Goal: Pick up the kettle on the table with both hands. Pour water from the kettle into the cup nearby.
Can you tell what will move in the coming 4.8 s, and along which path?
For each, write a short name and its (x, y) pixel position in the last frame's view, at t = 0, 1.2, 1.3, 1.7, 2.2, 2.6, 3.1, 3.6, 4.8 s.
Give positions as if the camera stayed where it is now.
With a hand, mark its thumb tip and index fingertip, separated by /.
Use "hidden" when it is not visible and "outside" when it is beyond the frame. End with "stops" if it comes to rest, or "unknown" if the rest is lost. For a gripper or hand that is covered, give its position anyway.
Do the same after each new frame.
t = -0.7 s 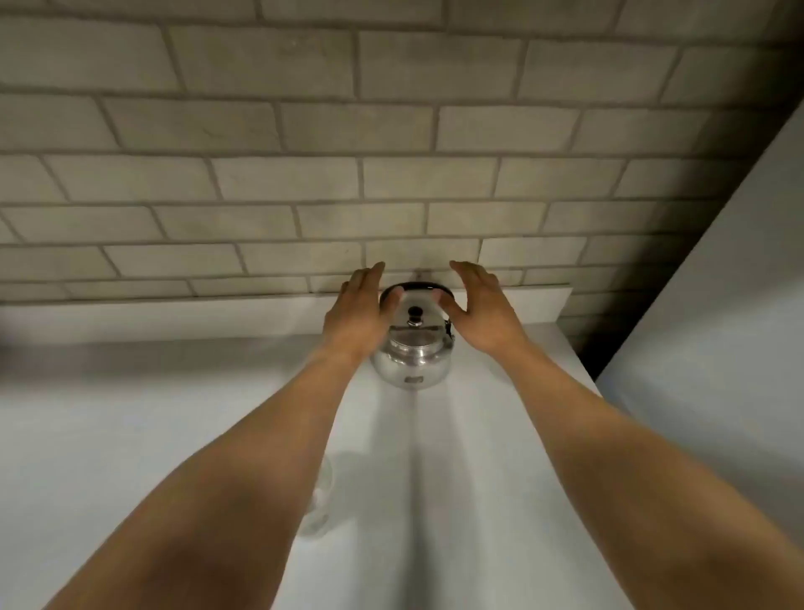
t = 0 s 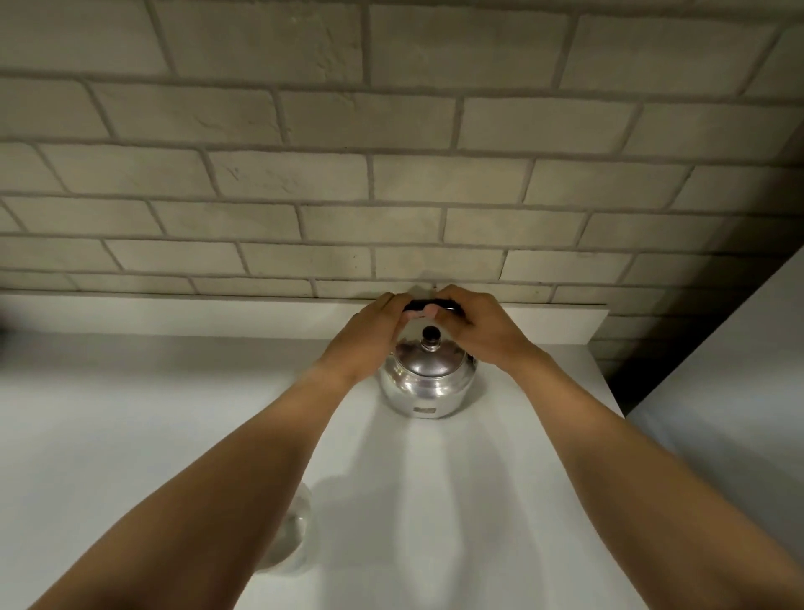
steel kettle with black handle: (428, 369) (455, 569) (451, 577) (419, 580) (406, 575) (422, 576) (427, 572) (428, 565) (423, 563)
left hand: (410, 311)/(415, 306) (452, 594)/(441, 525) (446, 600)/(434, 527) (401, 594)/(385, 515) (381, 579)/(365, 513) (385, 575)/(365, 509) (383, 574)/(359, 510) (378, 576)/(354, 504) (369, 580)/(336, 504)
right hand: (428, 305)/(424, 307) (434, 474)/(435, 459) (422, 477)/(425, 459) (325, 474)/(332, 448) (249, 500)/(267, 469) (240, 500)/(272, 475) (226, 509)/(263, 486) (221, 511)/(257, 481) (213, 501)/(254, 478)

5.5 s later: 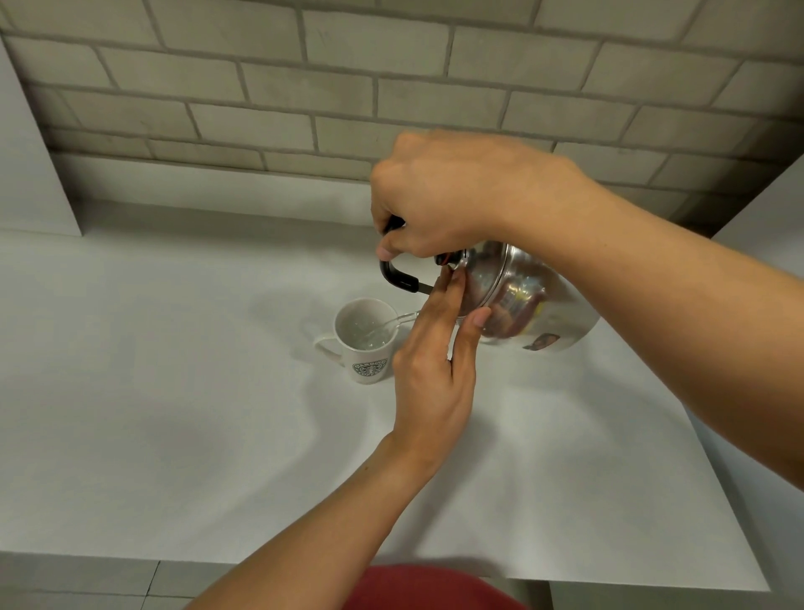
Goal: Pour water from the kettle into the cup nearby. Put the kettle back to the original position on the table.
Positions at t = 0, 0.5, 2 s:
steel kettle with black handle: (519, 288) (512, 306) (460, 244)
left hand: (473, 312)/(452, 269) (477, 328)/(465, 287) (434, 187)/(442, 178)
right hand: (373, 248)/(390, 241) (406, 238)/(409, 236) (511, 203)/(500, 211)

